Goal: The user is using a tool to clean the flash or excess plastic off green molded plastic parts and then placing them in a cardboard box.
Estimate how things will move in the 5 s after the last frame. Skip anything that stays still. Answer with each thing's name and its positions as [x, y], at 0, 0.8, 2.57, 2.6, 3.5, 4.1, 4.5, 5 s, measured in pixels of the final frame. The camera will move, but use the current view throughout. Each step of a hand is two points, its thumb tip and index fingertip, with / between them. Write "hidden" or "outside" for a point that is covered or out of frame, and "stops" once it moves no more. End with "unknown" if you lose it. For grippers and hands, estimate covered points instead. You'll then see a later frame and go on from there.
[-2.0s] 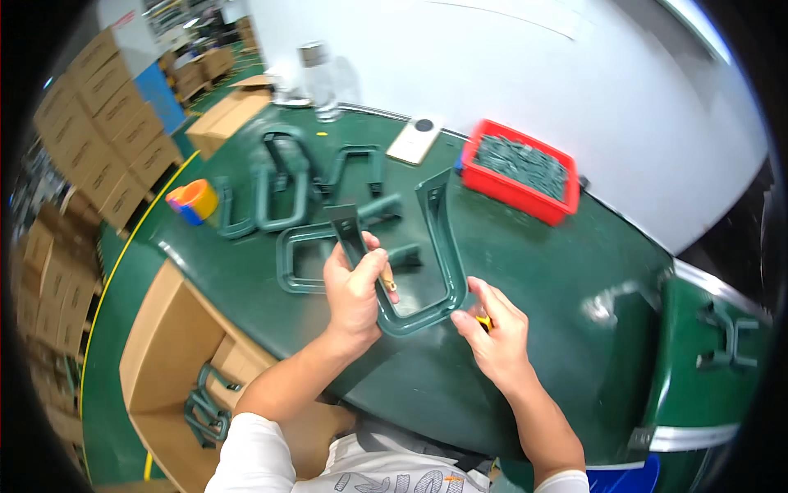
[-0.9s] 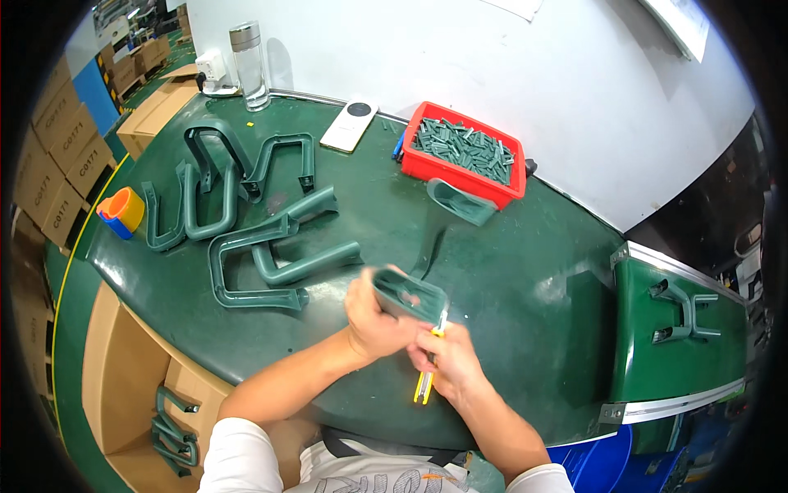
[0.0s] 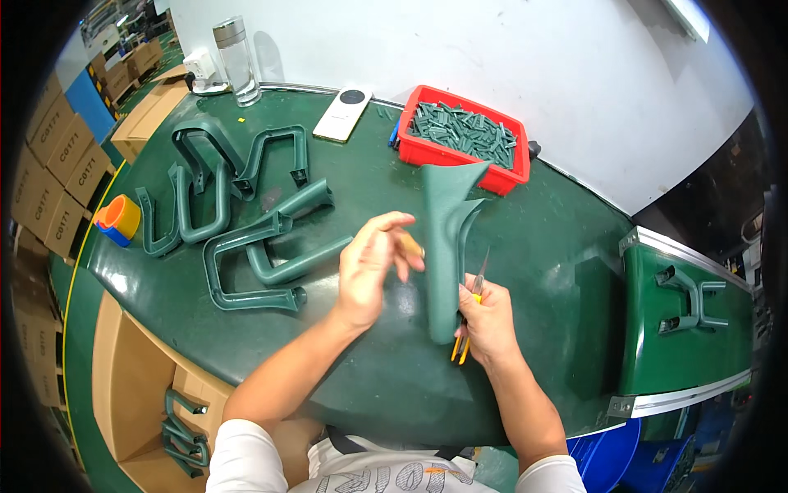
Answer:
green U-shaped plastic handle: [443, 265] [405, 221] [343, 207] [343, 207] [356, 211] [365, 214] [378, 220] [385, 226]
yellow utility knife: [472, 311] [471, 311] [466, 326] [466, 326] [465, 332] [498, 307] [504, 290] [518, 283]
left hand: [413, 251]/[414, 220] [436, 303]/[435, 280] [423, 321]/[415, 280] [424, 323]/[415, 280] [427, 333]/[422, 295] [426, 336]/[421, 294] [434, 343]/[428, 306] [427, 356]/[431, 317]
right hand: [455, 281]/[443, 288] [459, 312]/[468, 306] [458, 325]/[462, 330] [459, 325]/[463, 329] [466, 326]/[459, 350] [492, 302]/[492, 294] [503, 290]/[504, 286] [516, 284]/[516, 283]

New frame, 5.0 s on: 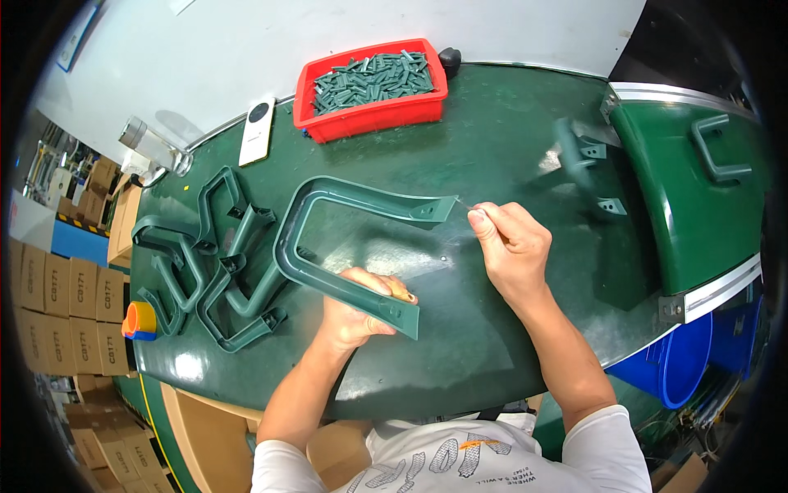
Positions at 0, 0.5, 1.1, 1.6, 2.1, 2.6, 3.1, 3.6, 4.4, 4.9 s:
green U-shaped plastic handle: [291, 229] [287, 226] [287, 225] [289, 226] [319, 198] [175, 442] [303, 432] [280, 436] hidden hidden
green U-shaped plastic handle: [204, 308] [204, 308] [204, 308] [204, 308] [204, 308] [204, 308] [204, 308] [204, 308] [232, 308] [331, 324]
yellow utility knife: [477, 212] [497, 258] [499, 265] [501, 270] [527, 253] [545, 240] [552, 212] [537, 229] [510, 244] [419, 291]
left hand: [392, 336]/[384, 292] [386, 339]/[379, 296] [385, 339]/[378, 294] [386, 344]/[381, 300] [405, 293]/[394, 261] [220, 402]/[206, 403] [281, 450]/[276, 444] [301, 442]/[292, 440] [235, 293]/[224, 274] [247, 264]/[250, 271]
right hand: [473, 215]/[476, 213] [487, 210]/[480, 248] unknown

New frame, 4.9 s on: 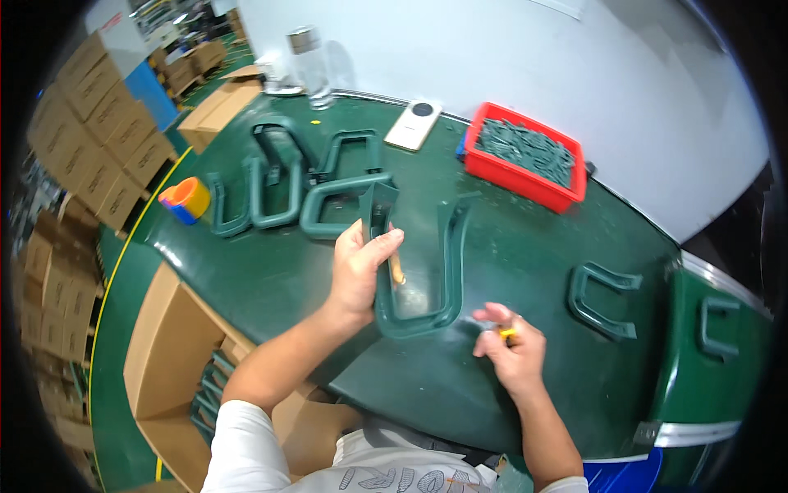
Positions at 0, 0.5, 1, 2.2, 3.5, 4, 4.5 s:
green U-shaped plastic handle: [421, 320] [464, 328] [477, 284] [430, 336] [418, 221] [426, 221] [381, 200]
yellow utility knife: [502, 332] [516, 308] [500, 319] [491, 337] [504, 322] [501, 322] [509, 325]
left hand: [399, 230]/[394, 237] [442, 267]/[434, 266] [456, 307]/[447, 295] [448, 276]/[465, 254] [467, 309]/[463, 287] [470, 314]/[466, 293] [462, 304]/[459, 279]
right hand: [482, 333]/[488, 308] [495, 294]/[497, 291] [476, 315]/[475, 316] [466, 331]/[451, 325] [497, 321]/[508, 317] stops

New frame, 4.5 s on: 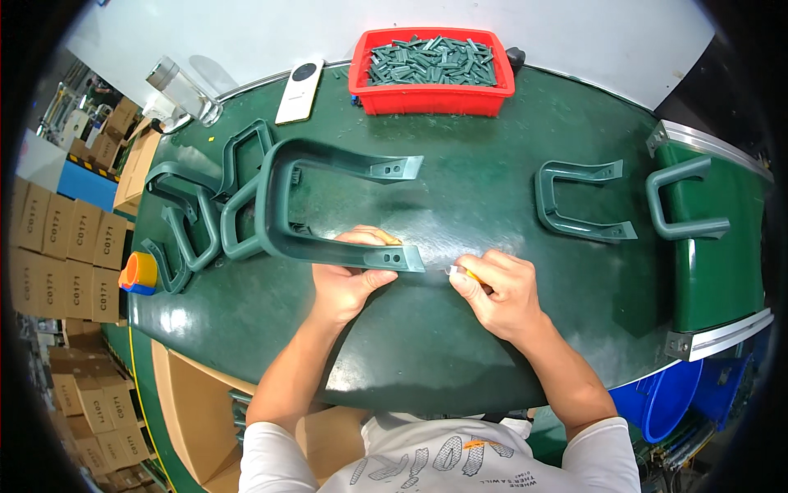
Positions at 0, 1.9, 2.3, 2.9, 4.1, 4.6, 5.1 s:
green U-shaped plastic handle: [272, 197] [281, 208] [274, 199] [303, 207] [302, 212] [309, 196] [329, 196]
yellow utility knife: [468, 274] [451, 307] [431, 352] [507, 243] [523, 275] [464, 279] [484, 241]
left hand: [399, 273]/[386, 246] [402, 302]/[387, 259] [390, 281]/[375, 243] [406, 321]/[402, 278] [403, 342]/[405, 298] [400, 307]/[393, 264] [341, 274]/[365, 239]
right hand: [453, 276]/[462, 269] [443, 301]/[458, 319] [430, 338]/[448, 337] [489, 240]/[495, 230] [514, 235]/[505, 276] [467, 276]/[485, 292] [483, 246]/[486, 265]

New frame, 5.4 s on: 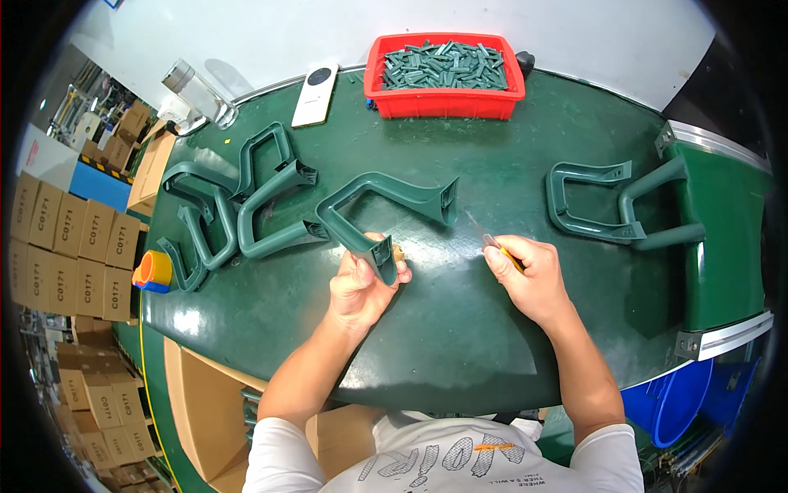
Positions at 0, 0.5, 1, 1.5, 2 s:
green U-shaped plastic handle: [347, 196] [197, 326] [243, 380] [247, 377] [229, 388]
yellow utility knife: [500, 249] [548, 261] [550, 245] [544, 251] [536, 258]
left hand: [360, 269]/[381, 237] [297, 327]/[268, 312] [281, 384]/[282, 393] [242, 366]/[247, 367] [305, 250]/[289, 219]
right hand: [487, 254]/[492, 251] [536, 208]/[523, 218] [537, 198]/[524, 208] [535, 206]/[523, 216] [527, 212]/[513, 226]

